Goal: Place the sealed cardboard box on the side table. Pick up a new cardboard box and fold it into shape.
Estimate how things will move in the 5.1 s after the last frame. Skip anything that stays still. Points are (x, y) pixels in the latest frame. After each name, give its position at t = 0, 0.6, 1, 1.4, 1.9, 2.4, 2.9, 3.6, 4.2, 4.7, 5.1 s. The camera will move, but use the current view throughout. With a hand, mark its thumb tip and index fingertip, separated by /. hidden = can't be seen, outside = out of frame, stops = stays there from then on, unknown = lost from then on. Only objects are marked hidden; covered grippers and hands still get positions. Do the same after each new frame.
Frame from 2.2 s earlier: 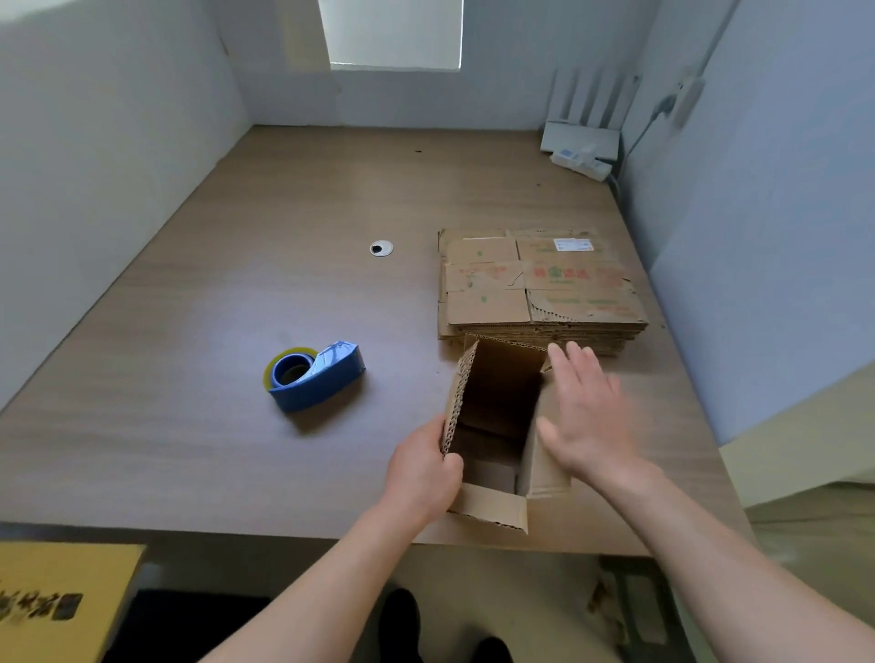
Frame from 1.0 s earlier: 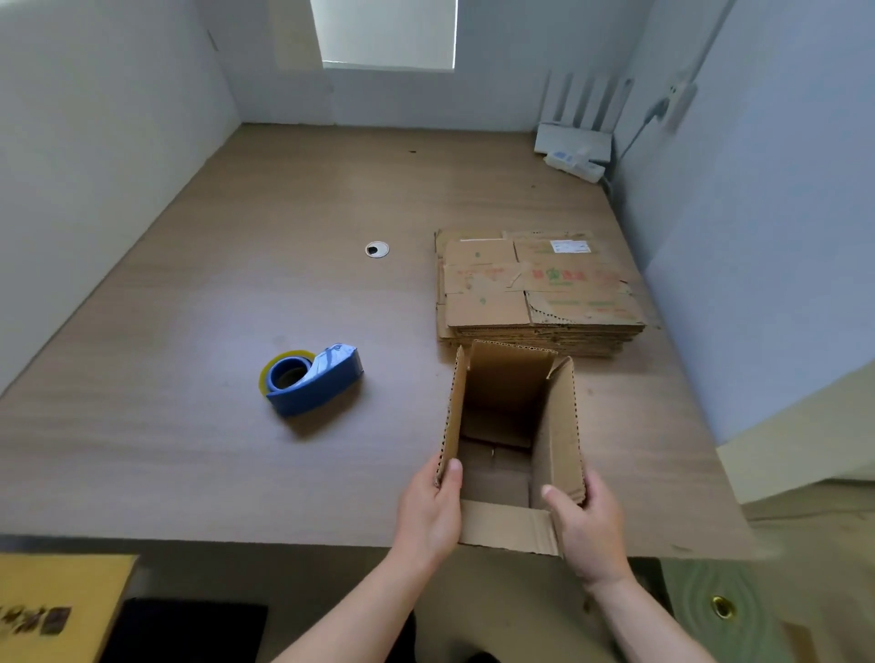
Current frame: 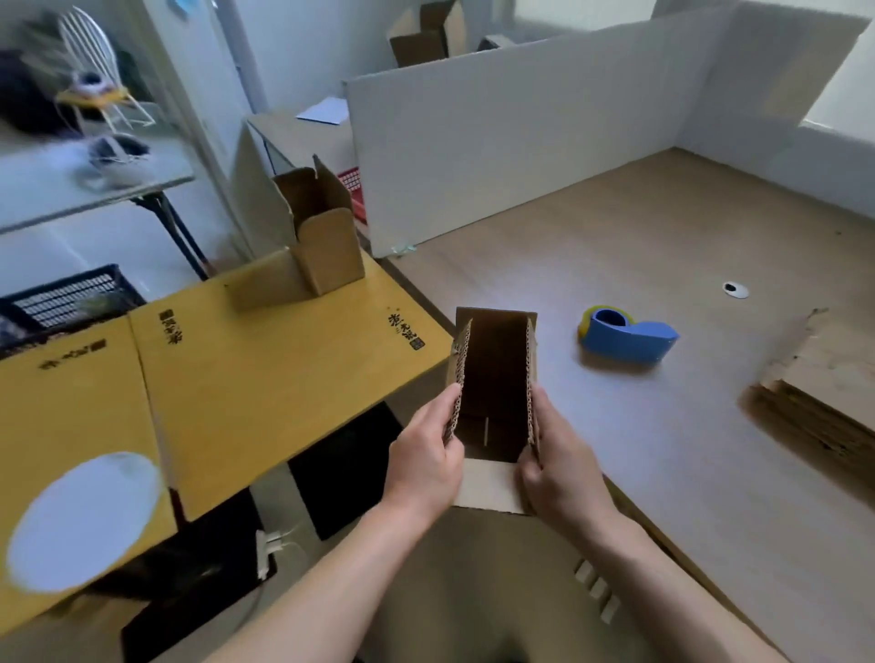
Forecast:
small narrow open cardboard box: (492, 407) (252, 394) (229, 329) (249, 276) (249, 249) (248, 245) (252, 253) (252, 253) hidden hidden hidden
cardboard box with green and red print: (837, 372) (837, 372) (837, 372) (837, 372) (837, 372) (837, 372) (837, 372) (837, 372) (837, 372) (837, 372) outside
left hand: (448, 434)/(457, 384) (203, 435)/(204, 399) (200, 361)/(192, 337) (227, 304)/(218, 285) (238, 280)/(227, 262) (244, 275)/(228, 257) (248, 277)/(237, 260) (496, 321)/(484, 302) (817, 429)/(793, 396) (874, 415)/(862, 379) (835, 428)/(836, 385)
right hand: (531, 452)/(524, 381) (281, 424)/(259, 365) (257, 337)/(224, 289) (281, 277)/(270, 251) (273, 257)/(270, 227) (279, 257)/(276, 228) (291, 267)/(283, 244) (537, 332)/(548, 327) outside outside outside

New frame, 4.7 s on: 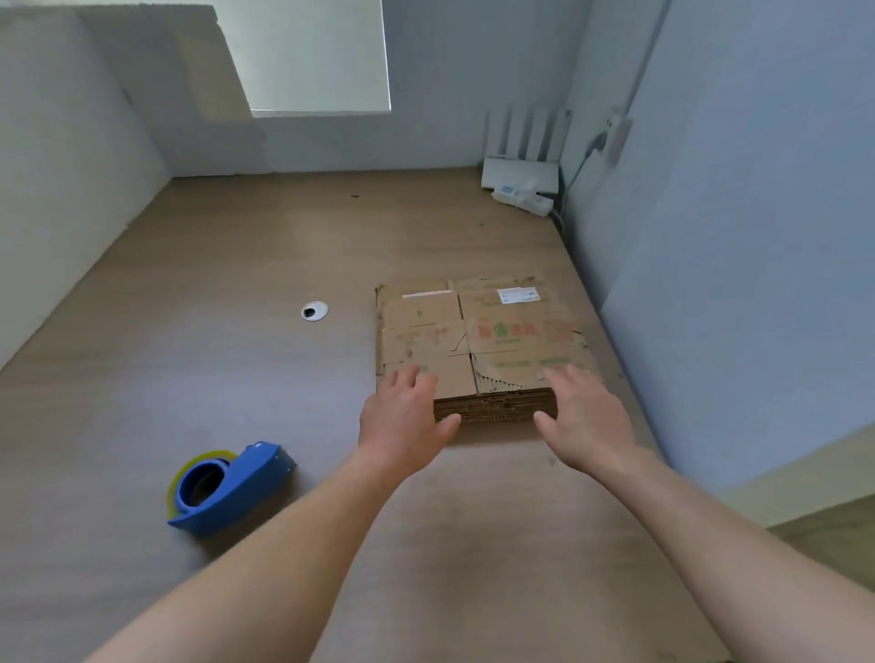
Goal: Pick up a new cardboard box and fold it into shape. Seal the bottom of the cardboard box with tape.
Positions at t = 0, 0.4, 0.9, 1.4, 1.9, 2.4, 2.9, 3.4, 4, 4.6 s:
cardboard box with green and red print: (485, 340) (483, 344) (482, 348) (495, 322) (522, 372) (497, 505) (488, 506) (486, 516) (463, 556) (447, 542)
left hand: (455, 410)/(430, 375) (453, 409)/(429, 367) (449, 400)/(422, 370) (414, 340)/(409, 343) (407, 352)/(406, 385) (433, 480)/(426, 483) (481, 547)/(435, 512) (452, 521)/(385, 439) (404, 533)/(395, 513) (399, 510)/(391, 494)
right hand: (539, 408)/(547, 369) (552, 400)/(570, 351) (543, 392)/(572, 357) (565, 349)/(581, 330) (633, 361)/(651, 295) (558, 451)/(578, 442) (556, 415)/(549, 428) (546, 471)/(534, 458) (511, 519)/(513, 499) (456, 539)/(469, 534)

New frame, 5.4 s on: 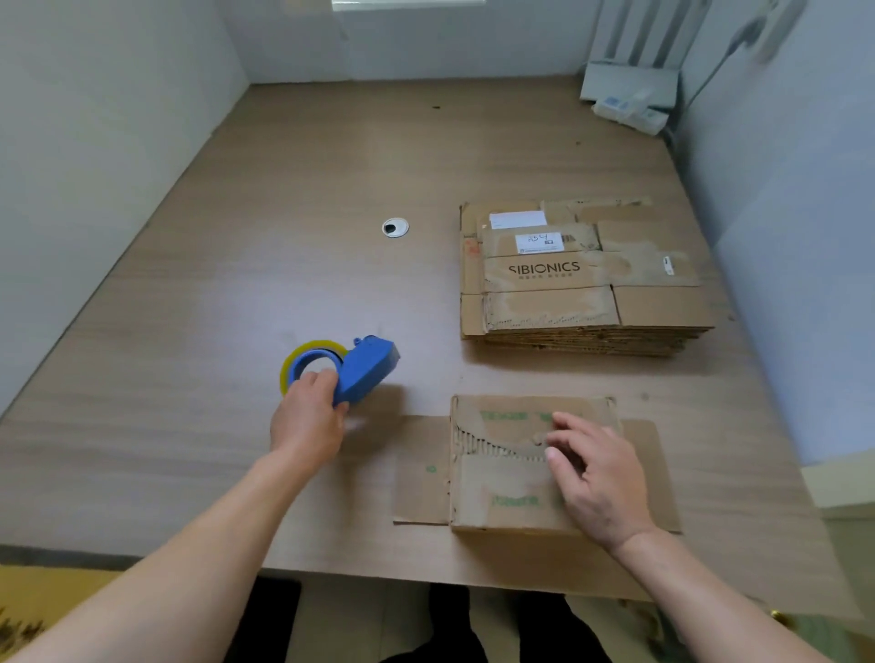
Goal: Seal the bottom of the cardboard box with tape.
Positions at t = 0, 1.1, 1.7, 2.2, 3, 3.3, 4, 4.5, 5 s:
cardboard box with green and red print: (530, 463) (550, 468) (550, 468) (542, 470) (534, 462) (530, 461) (532, 463) (535, 462) (546, 453)
blue tape dispenser with yellowish tape roll: (339, 370) (501, 428) (476, 434) (482, 434) (377, 439) (369, 443) (348, 402) (345, 414) (345, 414)
left hand: (339, 400)/(328, 395) (478, 448)/(455, 430) (500, 422)/(470, 415) (508, 424)/(476, 414) (386, 428)/(360, 426) (386, 431)/(356, 427) (357, 420)/(341, 417) (520, 439)/(453, 388) (480, 393)/(473, 394)
right hand: (550, 448)/(545, 445) (574, 433)/(563, 444) (650, 437)/(632, 456) (622, 456)/(625, 474) (594, 431)/(627, 403) (590, 431)/(621, 403) (591, 430)/(622, 405) (588, 430)/(620, 402) (616, 449)/(619, 428)

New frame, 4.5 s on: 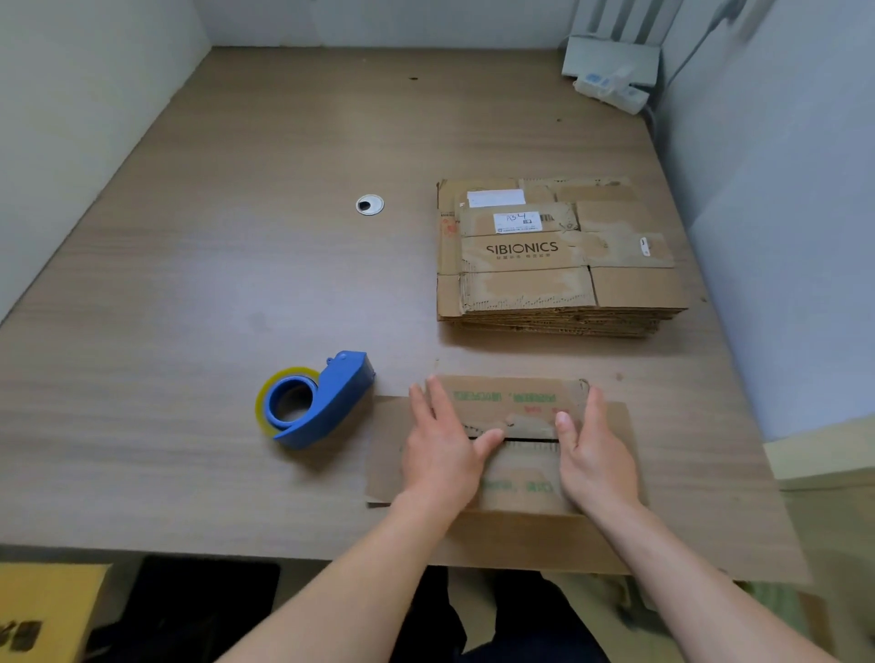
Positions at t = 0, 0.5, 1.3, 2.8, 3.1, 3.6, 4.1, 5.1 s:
cardboard box with green and red print: (509, 446) (520, 437) (490, 463) (486, 476) stops
blue tape dispenser with yellowish tape roll: (314, 401) (314, 401) (314, 401) (373, 372) (383, 381) (399, 405) (376, 363) (392, 357)
left hand: (495, 424)/(428, 373) (455, 378)/(448, 379) (445, 407)/(431, 377) (335, 416)/(349, 392) (339, 423)/(358, 397) (377, 446)/(371, 417) (379, 357)/(346, 361) (406, 349)/(378, 345)
right hand: (563, 413)/(594, 385) (590, 431)/(592, 410) (544, 488)/(555, 468) (470, 396)/(443, 355) (479, 422)/(432, 380) (465, 393)/(455, 383) (541, 370)/(533, 373) (543, 373)/(546, 362)

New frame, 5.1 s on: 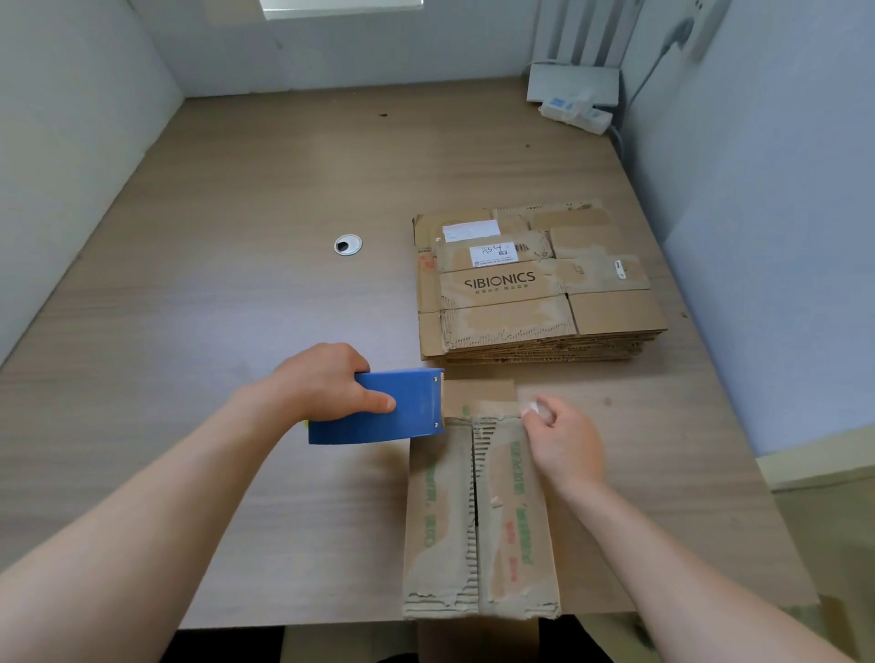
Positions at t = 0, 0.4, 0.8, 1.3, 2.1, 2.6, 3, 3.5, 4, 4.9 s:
cardboard box with green and red print: (480, 515) (481, 517) (482, 518) (478, 518) (478, 518) (479, 518) (481, 514) (501, 532) (554, 523) (555, 540)
blue tape dispenser with yellowish tape roll: (375, 406) (376, 404) (341, 419) (341, 425) (307, 436) stops
left hand: (388, 397)/(359, 395) (393, 393)/(361, 392) (352, 410)/(322, 411) (345, 413)/(324, 408) (465, 426)/(468, 399) (426, 397)/(432, 435) (438, 414)/(396, 400) (457, 537)/(418, 496) (517, 523)/(470, 472) (497, 547)/(453, 505)
right hand: (528, 406)/(531, 394) (473, 450)/(504, 392) (472, 454)/(503, 394) (469, 456)/(501, 395) (469, 456)/(496, 399) (511, 415)/(503, 425) (516, 409)/(509, 428) (576, 452)/(586, 498) (642, 528)/(654, 489) (613, 509)/(620, 467)

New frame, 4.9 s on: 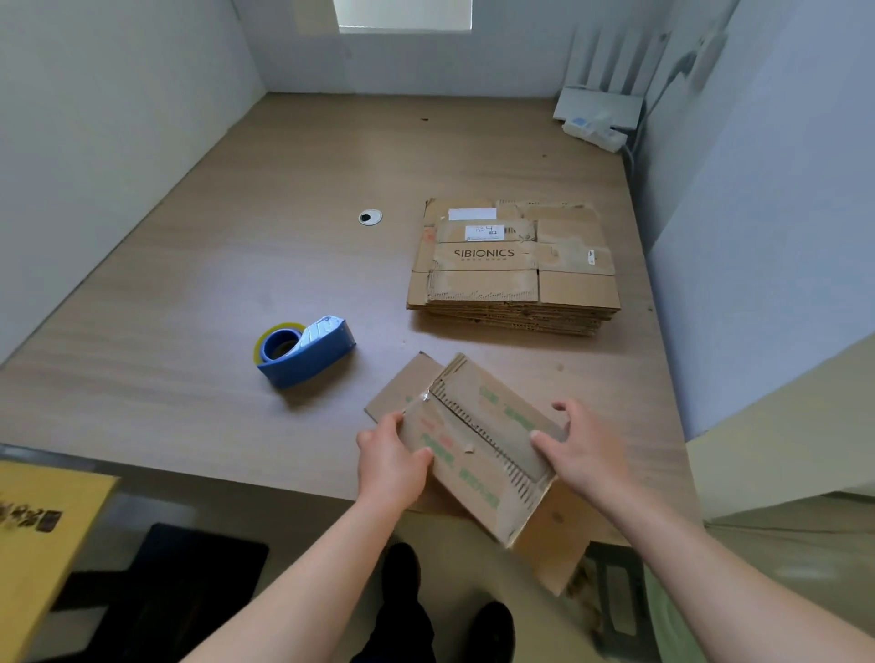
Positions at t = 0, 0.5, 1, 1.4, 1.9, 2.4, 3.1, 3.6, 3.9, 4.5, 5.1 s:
cardboard box with green and red print: (476, 448) (449, 426) (433, 415) (433, 415) (440, 416) stops
blue tape dispenser with yellowish tape roll: (304, 351) (304, 351) (303, 348) (304, 347) (336, 328) (384, 318) (365, 321) (384, 328) (390, 331) (395, 331) (330, 333)
left hand: (426, 444)/(400, 409) (412, 396)/(413, 357) (311, 376)/(293, 350) (303, 364)/(290, 347) (318, 351)/(315, 340) (350, 338)/(359, 315) (343, 315)/(325, 318) (394, 312)/(369, 312) (404, 317)/(378, 313) (411, 318)/(385, 311) (336, 322)/(311, 320)
right hand: (528, 430)/(546, 404) (473, 444)/(495, 417) (428, 408)/(448, 371) (420, 398)/(433, 367) (422, 350)/(422, 331) (442, 343)/(417, 313) (473, 321)/(466, 315) (493, 345)/(489, 342) (496, 346)/(491, 348) (450, 363)/(478, 331) (447, 371)/(473, 334)

